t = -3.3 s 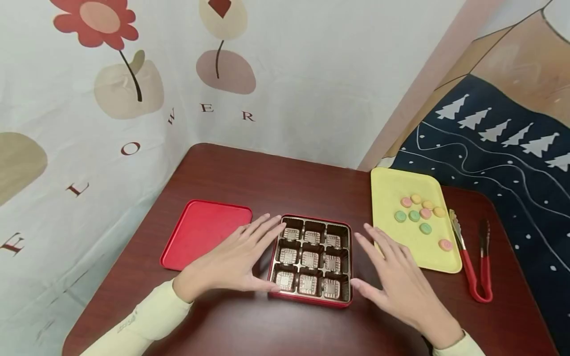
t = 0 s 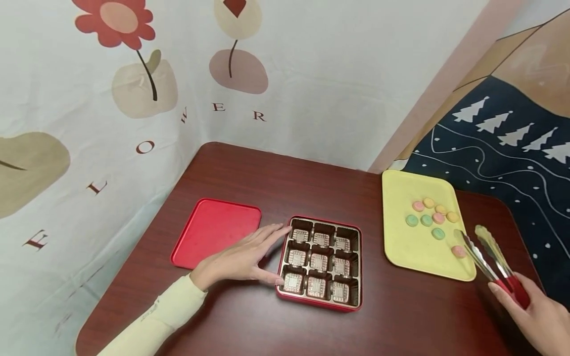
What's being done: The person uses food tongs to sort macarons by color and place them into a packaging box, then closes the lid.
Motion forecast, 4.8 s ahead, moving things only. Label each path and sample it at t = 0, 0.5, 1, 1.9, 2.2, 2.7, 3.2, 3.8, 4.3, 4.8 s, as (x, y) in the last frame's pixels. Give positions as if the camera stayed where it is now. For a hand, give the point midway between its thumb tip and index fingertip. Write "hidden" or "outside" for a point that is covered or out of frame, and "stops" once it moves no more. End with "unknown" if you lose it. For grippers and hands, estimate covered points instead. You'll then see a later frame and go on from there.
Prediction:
red-handled metal tongs: (501, 276) (492, 282) (490, 282) (480, 280) (465, 278) (416, 293) (391, 305) (382, 316) (389, 312) (409, 292)
pink macaron: (459, 251) hidden hidden hidden hidden (379, 258) (351, 276) (340, 290) stops
right hand: (500, 280) (489, 287) (487, 286) (479, 283) (467, 284) (414, 298) (386, 315) (379, 325) (384, 321) (406, 301)

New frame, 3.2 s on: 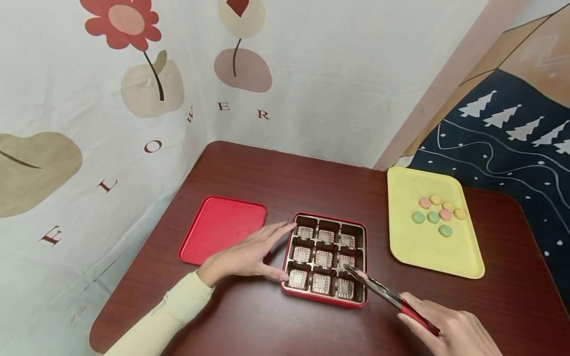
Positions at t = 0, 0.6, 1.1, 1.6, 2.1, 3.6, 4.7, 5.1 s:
red-handled metal tongs: (395, 301) (386, 312) (394, 308) (414, 288) (455, 268) (475, 265) (427, 268) (395, 276)
pink macaron: (355, 273) (344, 287) stops
right hand: (391, 312) (384, 322) (389, 318) (411, 298) (459, 278) (478, 271) (426, 276) (394, 285)

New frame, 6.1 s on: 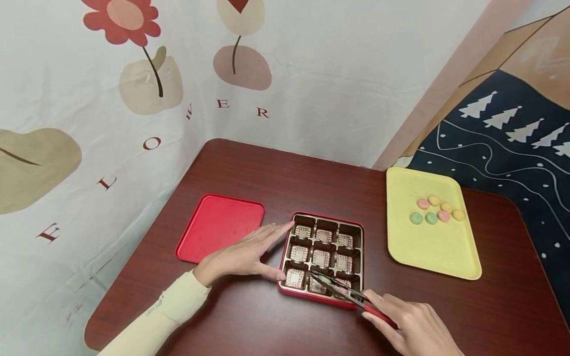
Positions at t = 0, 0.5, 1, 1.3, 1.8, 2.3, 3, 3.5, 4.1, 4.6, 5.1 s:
red-handled metal tongs: (358, 300) (359, 301) (364, 298) (383, 283) (430, 256) (439, 253) (440, 254) (442, 254) (443, 255) (438, 254) (404, 257)
green macaron: (416, 218) (416, 218) (416, 218) (416, 218) (416, 218) (416, 218) (416, 218) (416, 218) hidden hidden (377, 231)
right hand: (355, 311) (355, 311) (361, 305) (382, 292) (429, 268) (439, 266) (440, 265) (443, 262) (446, 263) (437, 264) (403, 267)

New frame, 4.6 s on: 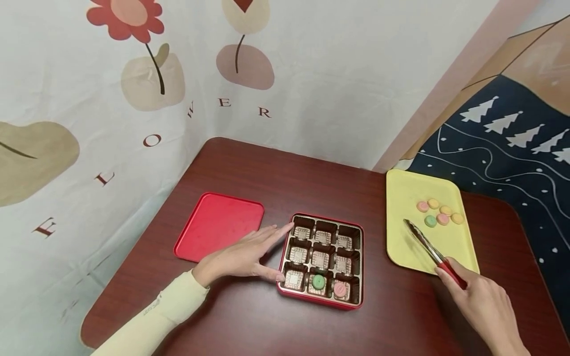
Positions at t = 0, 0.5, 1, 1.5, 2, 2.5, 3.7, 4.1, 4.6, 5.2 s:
red-handled metal tongs: (437, 257) (404, 259) (367, 271) (357, 279) (357, 278) (359, 279) (441, 249) (458, 249) (463, 249) (465, 249)
green macaron: hidden (377, 233) (333, 247) (325, 257) stops
right hand: (437, 267) (402, 269) (367, 281) (355, 285) (355, 284) (358, 287) (439, 259) (459, 258) (465, 258) (465, 260)

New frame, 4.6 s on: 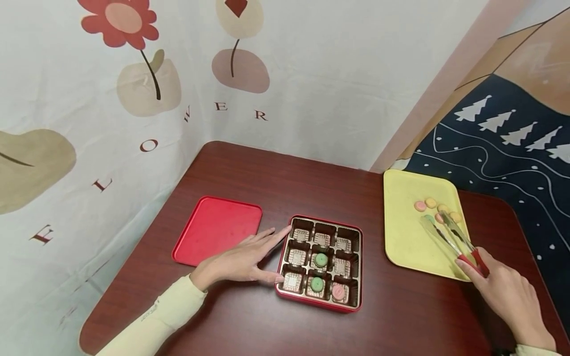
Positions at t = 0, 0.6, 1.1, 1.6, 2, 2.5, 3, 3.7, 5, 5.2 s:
red-handled metal tongs: (461, 248) (463, 248) (457, 252) (450, 255) (436, 250) (407, 250) (384, 247) (357, 248) (369, 252) (378, 250)
green macaron: (427, 221) (433, 225) (437, 228) hidden hidden hidden (354, 224) (325, 231) (320, 237) (320, 237)
right hand: (463, 257) (463, 259) (454, 261) (447, 264) (436, 261) (407, 259) (383, 257) (357, 257) (367, 259) (376, 260)

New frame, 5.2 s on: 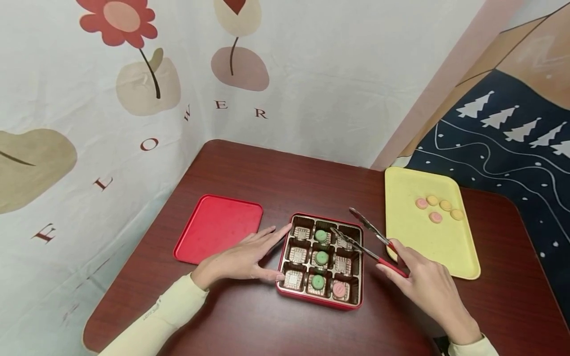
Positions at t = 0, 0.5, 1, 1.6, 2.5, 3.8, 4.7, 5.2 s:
red-handled metal tongs: (379, 248) (409, 244) (436, 244) (457, 244) (455, 245) (432, 253) (390, 268) (381, 280)
pink macaron: (436, 217) (436, 217) (436, 217) (436, 217) (436, 217) hidden (356, 242) (346, 256)
right hand: (378, 258) (405, 257) (436, 260) (457, 254) (454, 254) (430, 262) (391, 279) (379, 290)

